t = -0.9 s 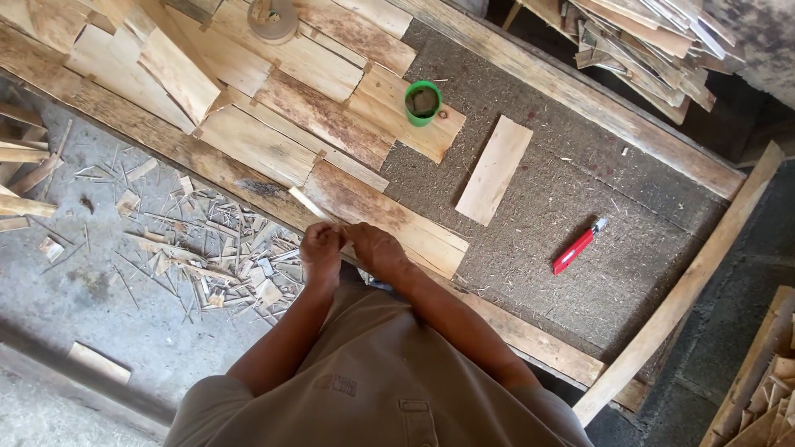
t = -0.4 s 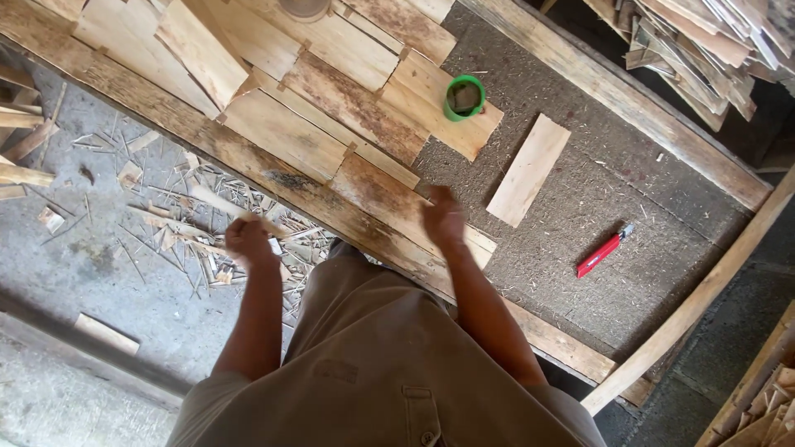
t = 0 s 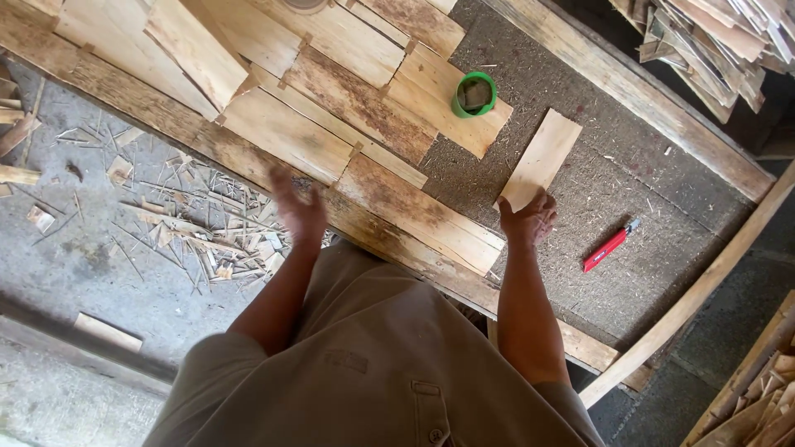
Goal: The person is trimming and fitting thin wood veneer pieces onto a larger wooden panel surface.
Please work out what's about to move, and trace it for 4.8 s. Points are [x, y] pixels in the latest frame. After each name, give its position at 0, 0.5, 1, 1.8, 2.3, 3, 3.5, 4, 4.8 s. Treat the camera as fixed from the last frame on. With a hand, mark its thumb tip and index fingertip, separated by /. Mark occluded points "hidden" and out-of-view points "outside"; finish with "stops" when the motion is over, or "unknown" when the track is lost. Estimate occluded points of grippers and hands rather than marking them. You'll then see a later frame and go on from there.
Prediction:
rectangular pale wood veneer piece: [538, 163] [543, 159] [576, 160] [489, 171] [489, 171] [485, 168] [482, 169] [483, 163] [490, 145]
left hand: [316, 183]/[283, 169] [421, 145]/[429, 112] [425, 145]/[433, 110] [425, 138]/[433, 106] [422, 137]/[444, 114] [416, 133]/[449, 116] [418, 134]/[449, 117] [421, 136]/[448, 119] [429, 137]/[436, 108]
right hand: [498, 202]/[546, 188] [513, 203]/[539, 187] [567, 205]/[570, 206] [541, 180]/[543, 179] [536, 181]/[537, 182] [533, 179]/[537, 182] [532, 180]/[536, 183] [480, 172]/[499, 143] [511, 142]/[514, 147]

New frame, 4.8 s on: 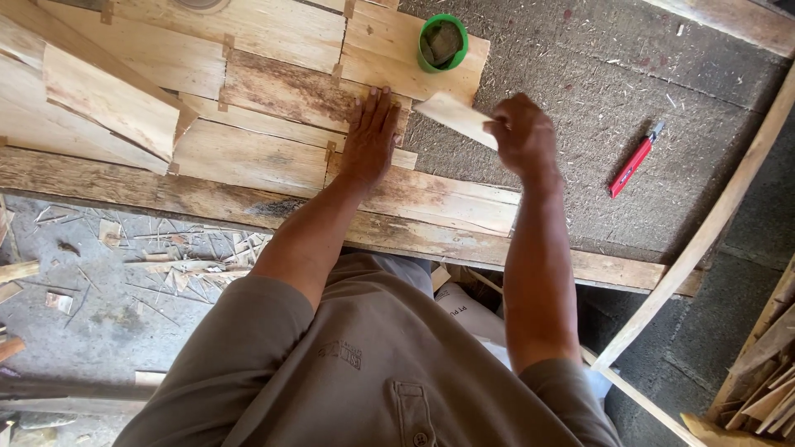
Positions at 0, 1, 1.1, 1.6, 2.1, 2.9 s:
rectangular pale wood veneer piece: [466, 122] [468, 139] stops
left hand: [397, 134]/[396, 100] [391, 133]/[408, 104] [389, 132]/[411, 106] [381, 131]/[411, 109] [384, 132]/[413, 108] [388, 135]/[413, 110]
right hand: [489, 122]/[494, 126] [469, 159]/[466, 162] [469, 158]/[465, 162] [479, 160]/[469, 172] [475, 146]/[471, 137] [491, 154]/[480, 134]

